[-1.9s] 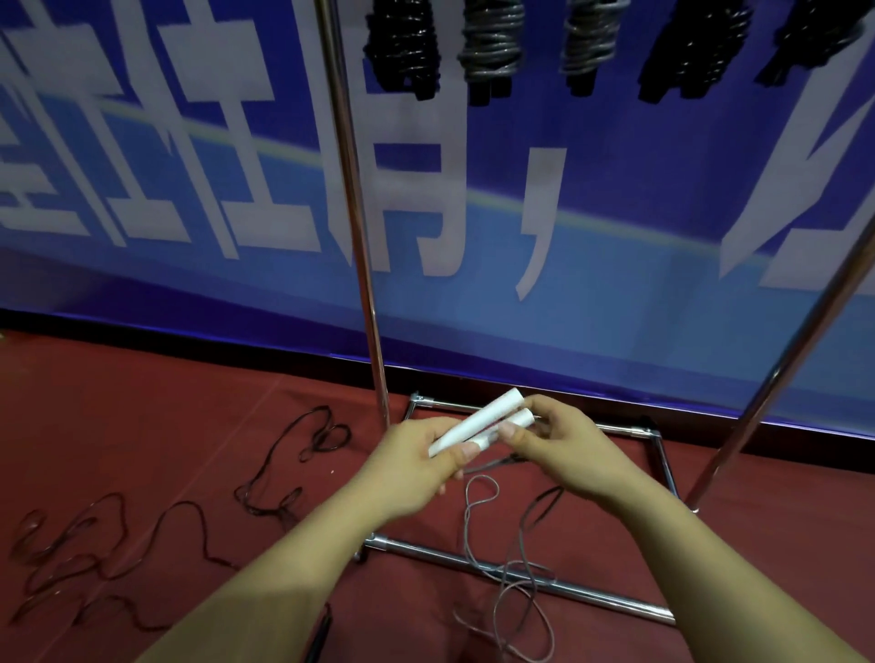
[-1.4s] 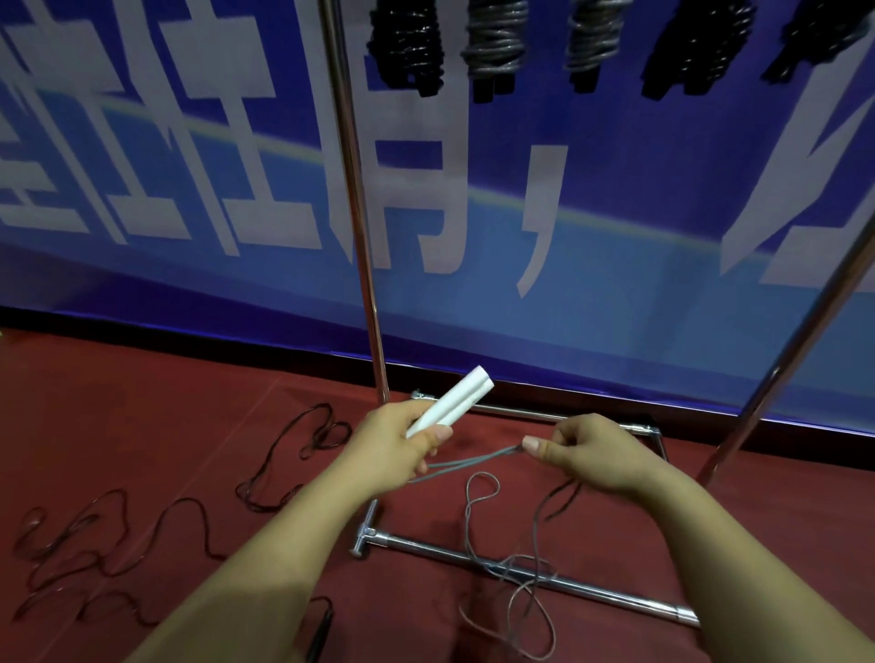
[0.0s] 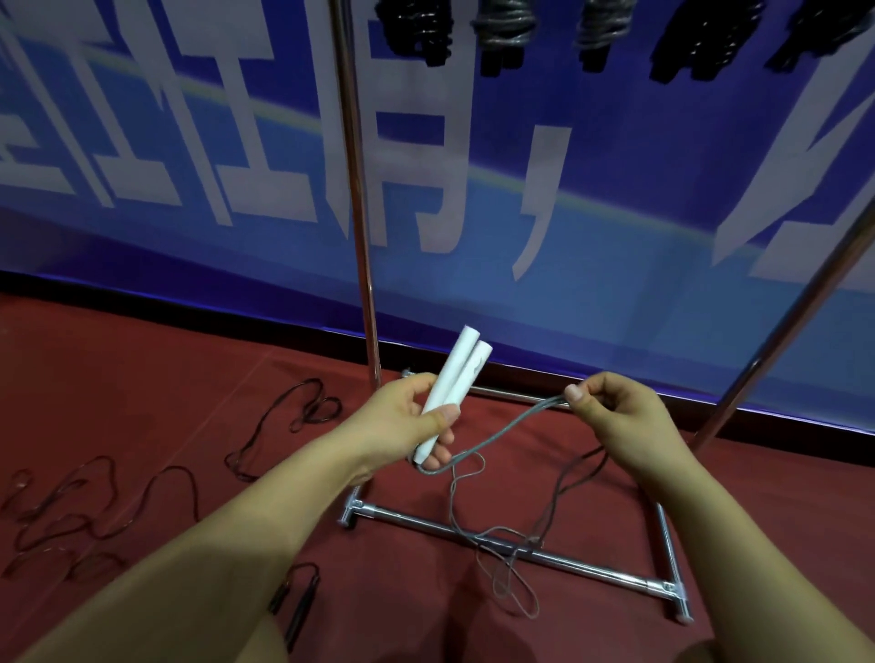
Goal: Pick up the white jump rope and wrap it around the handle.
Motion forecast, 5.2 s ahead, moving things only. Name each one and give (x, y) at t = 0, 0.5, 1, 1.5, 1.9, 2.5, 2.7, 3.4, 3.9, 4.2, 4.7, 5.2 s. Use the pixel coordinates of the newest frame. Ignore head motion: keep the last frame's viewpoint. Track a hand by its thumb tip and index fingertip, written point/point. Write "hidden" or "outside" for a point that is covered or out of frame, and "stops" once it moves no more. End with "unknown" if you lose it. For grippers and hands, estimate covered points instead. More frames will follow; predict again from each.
white-handled jump rope with gray cord: (451, 392) (478, 469) (469, 457) (469, 458) (479, 484) (469, 410) (470, 411) (467, 453) (471, 465) (477, 497) (455, 408) (429, 402)
left hand: (457, 410)/(458, 399) (471, 473)/(468, 491) (473, 476)/(475, 483) (483, 490)/(461, 498) (476, 516)/(466, 514) (474, 432)/(469, 447) (474, 432)/(465, 446) (468, 486)/(459, 480) (465, 485)/(455, 488) (463, 521)/(453, 520) (453, 430)/(451, 444) (430, 421)/(414, 437)
right hand: (566, 386)/(573, 405) (531, 392)/(543, 409) (545, 389)/(545, 393) (540, 386)/(533, 389) (519, 400)/(517, 411) (523, 389)/(521, 420) (519, 394)/(517, 416) (501, 406)/(512, 433) (519, 406)/(511, 415) (528, 425)/(530, 430) (508, 419)/(508, 436) (505, 426)/(519, 448)

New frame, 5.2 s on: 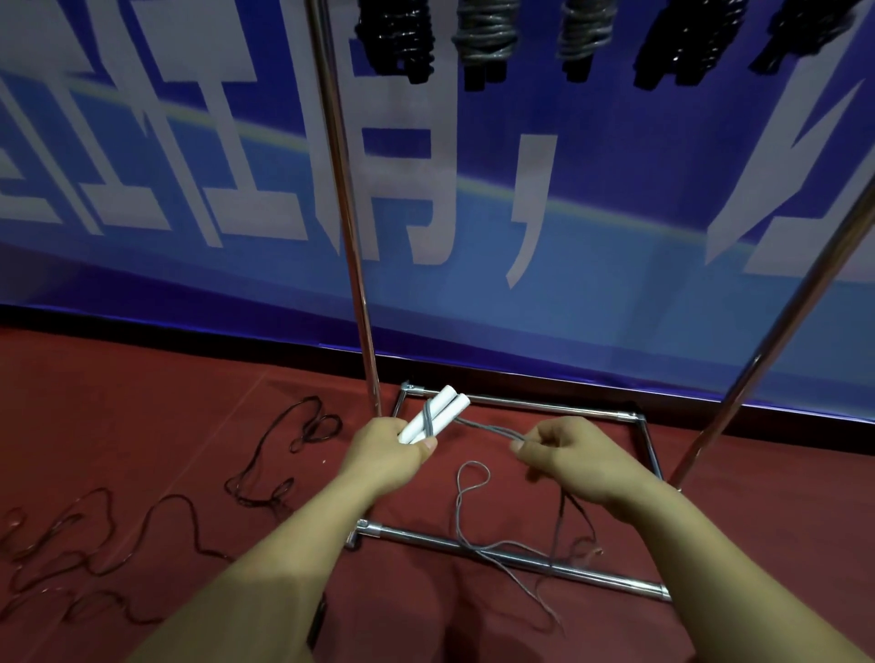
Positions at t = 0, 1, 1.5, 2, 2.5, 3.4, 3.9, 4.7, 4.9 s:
white-handled jump rope with gray cord: (429, 420) (510, 503) (502, 502) (488, 463) (442, 414) (435, 433) (501, 506) (479, 437) (464, 421)
left hand: (432, 438)/(417, 455) (498, 525)/(493, 517) (495, 525)/(483, 516) (477, 492)/(469, 489) (436, 436)/(439, 438) (429, 452)/(425, 450) (489, 523)/(487, 509) (475, 463)/(476, 459) (454, 445)/(459, 449)
right hand: (509, 440)/(524, 462) (518, 419)/(520, 437) (509, 417)/(508, 438) (513, 446)/(504, 439) (499, 425)/(508, 456) (500, 428)/(514, 447) (518, 420)/(532, 443) (524, 428)/(533, 444) (515, 408)/(529, 443)

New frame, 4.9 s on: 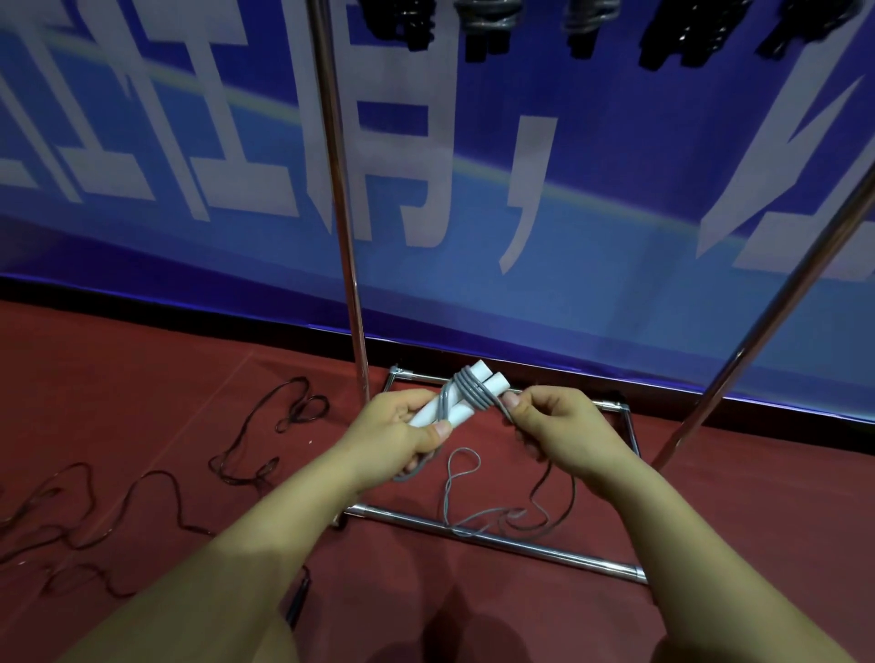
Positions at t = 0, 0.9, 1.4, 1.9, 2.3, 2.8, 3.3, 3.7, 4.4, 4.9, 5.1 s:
white-handled jump rope with gray cord: (453, 403) (419, 395) (466, 460) (474, 496) (483, 496) (476, 434) (448, 399) (425, 393) (430, 405) (452, 413) (474, 435)
left hand: (442, 427)/(447, 430) (415, 410)/(412, 399) (456, 469)/(460, 454) (459, 511)/(465, 498) (465, 509)/(477, 505) (473, 456)/(485, 453) (445, 414)/(455, 414) (425, 405)/(429, 411) (433, 424)/(422, 421) (453, 433)/(438, 430) (475, 456)/(459, 449)
right hand: (504, 392)/(516, 426) (491, 422)/(500, 448) (502, 419)/(513, 448) (497, 447)/(505, 446) (502, 438)/(514, 451) (504, 425)/(496, 435) (488, 399)/(482, 428) (458, 427)/(458, 434) (465, 441)/(480, 454) (487, 401)/(504, 430) (513, 388)/(509, 425)

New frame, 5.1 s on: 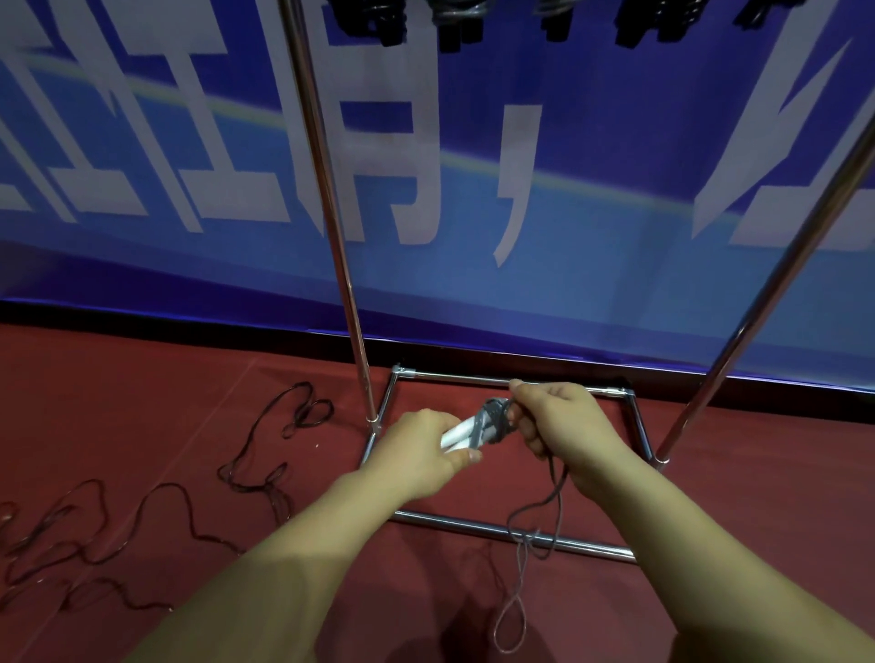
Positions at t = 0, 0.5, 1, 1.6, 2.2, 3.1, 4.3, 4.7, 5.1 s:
white-handled jump rope with gray cord: (474, 429) (488, 471) (485, 488) (488, 459) (427, 386) (416, 392) (480, 477) (491, 475) (472, 405)
left hand: (478, 450)/(461, 444) (483, 489)/(452, 479) (475, 507)/(470, 497) (473, 482)/(481, 475) (430, 404)/(431, 396) (418, 411)/(415, 405) (471, 488)/(460, 475) (479, 490)/(472, 490) (465, 427)/(464, 431)
right hand: (510, 379)/(508, 416) (491, 404)/(507, 449) (496, 417)/(519, 442) (484, 421)/(498, 434) (454, 409)/(456, 428) (470, 416)/(471, 429) (484, 427)/(491, 422) (485, 429)/(491, 423) (487, 419)/(481, 420)

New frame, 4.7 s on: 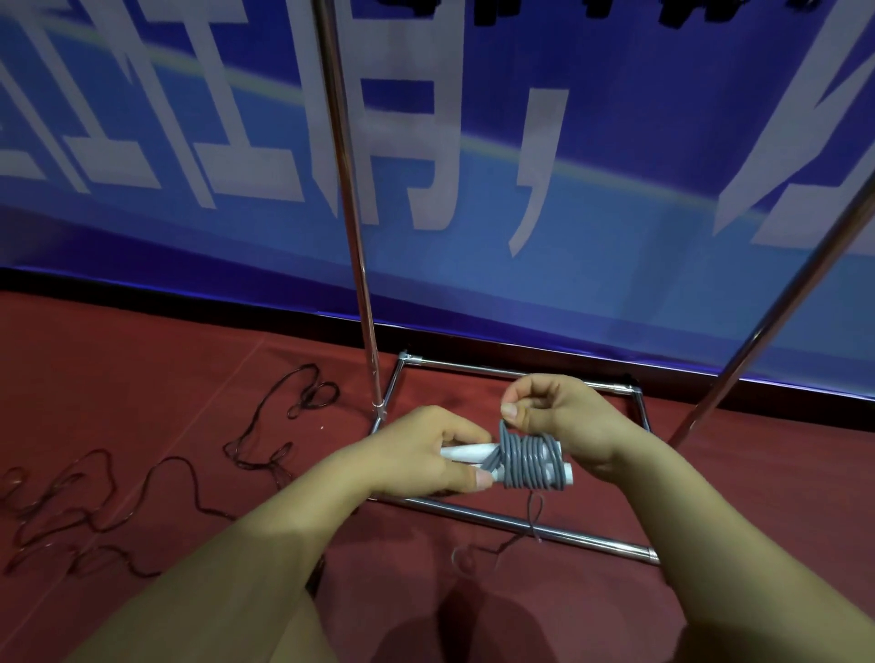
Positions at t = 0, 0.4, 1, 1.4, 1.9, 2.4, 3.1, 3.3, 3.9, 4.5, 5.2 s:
white-handled jump rope with gray cord: (503, 462) (486, 391) (435, 359) (426, 371) (424, 380) (456, 409) (508, 460) (510, 457) (520, 447) (452, 355) (441, 372)
left hand: (491, 476)/(483, 476) (479, 413)/(477, 417) (436, 373)/(435, 384) (423, 387)/(416, 396) (418, 394)/(409, 398) (454, 425)/(437, 416) (504, 474)/(468, 463) (506, 474)/(468, 459) (494, 470)/(477, 469) (449, 382)/(453, 379) (442, 400)/(431, 393)
right hand: (498, 417)/(504, 411) (499, 406)/(494, 407) (474, 406)/(475, 420) (472, 405)/(471, 420) (464, 419)/(468, 437) (485, 396)/(493, 416) (493, 405)/(509, 410) (492, 405)/(514, 409) (509, 389)/(517, 392) (488, 389)/(489, 413) (478, 407)/(487, 431)

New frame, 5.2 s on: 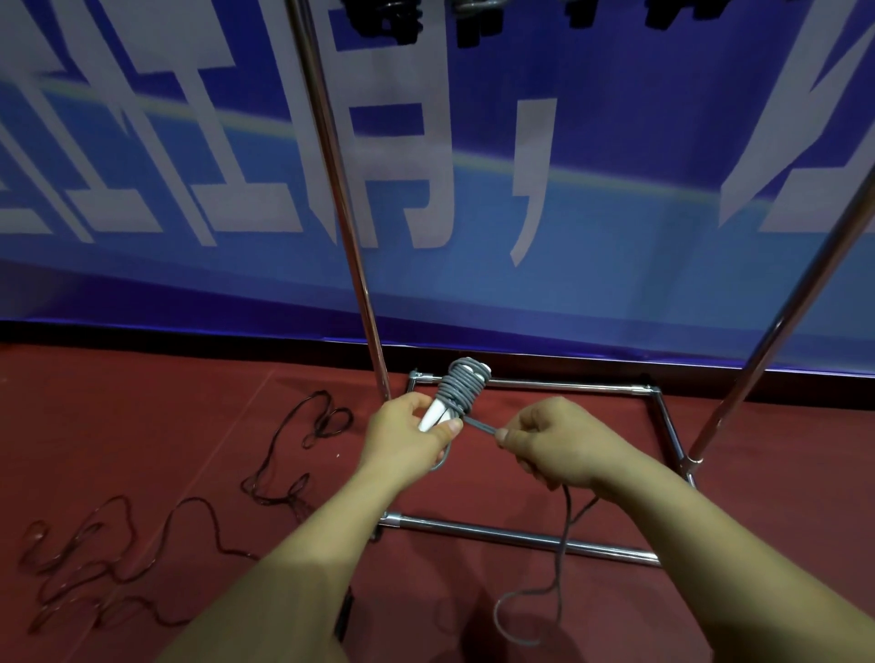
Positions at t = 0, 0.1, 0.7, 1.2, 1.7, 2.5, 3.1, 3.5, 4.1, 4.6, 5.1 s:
white-handled jump rope with gray cord: (455, 395) (456, 394) (490, 444) (538, 486) (567, 506) (483, 387) (438, 412) (476, 448) (548, 506) (561, 485) (495, 399)
left hand: (459, 423)/(447, 417) (461, 423)/(446, 415) (489, 471)/(473, 455) (518, 499)/(504, 488) (533, 526)/(529, 509) (480, 425)/(462, 409) (438, 446)/(417, 436) (463, 482)/(450, 471) (521, 518)/(493, 504) (529, 496)/(517, 486) (488, 435)/(482, 429)
right hand: (496, 429)/(509, 453) (495, 432)/(509, 455) (507, 424)/(531, 446) (513, 434)/(544, 447) (536, 448)/(542, 447) (503, 418)/(504, 439) (493, 439)/(508, 465) (502, 426)/(529, 458) (520, 423)/(548, 447) (534, 422)/(545, 430) (507, 437)/(517, 457)

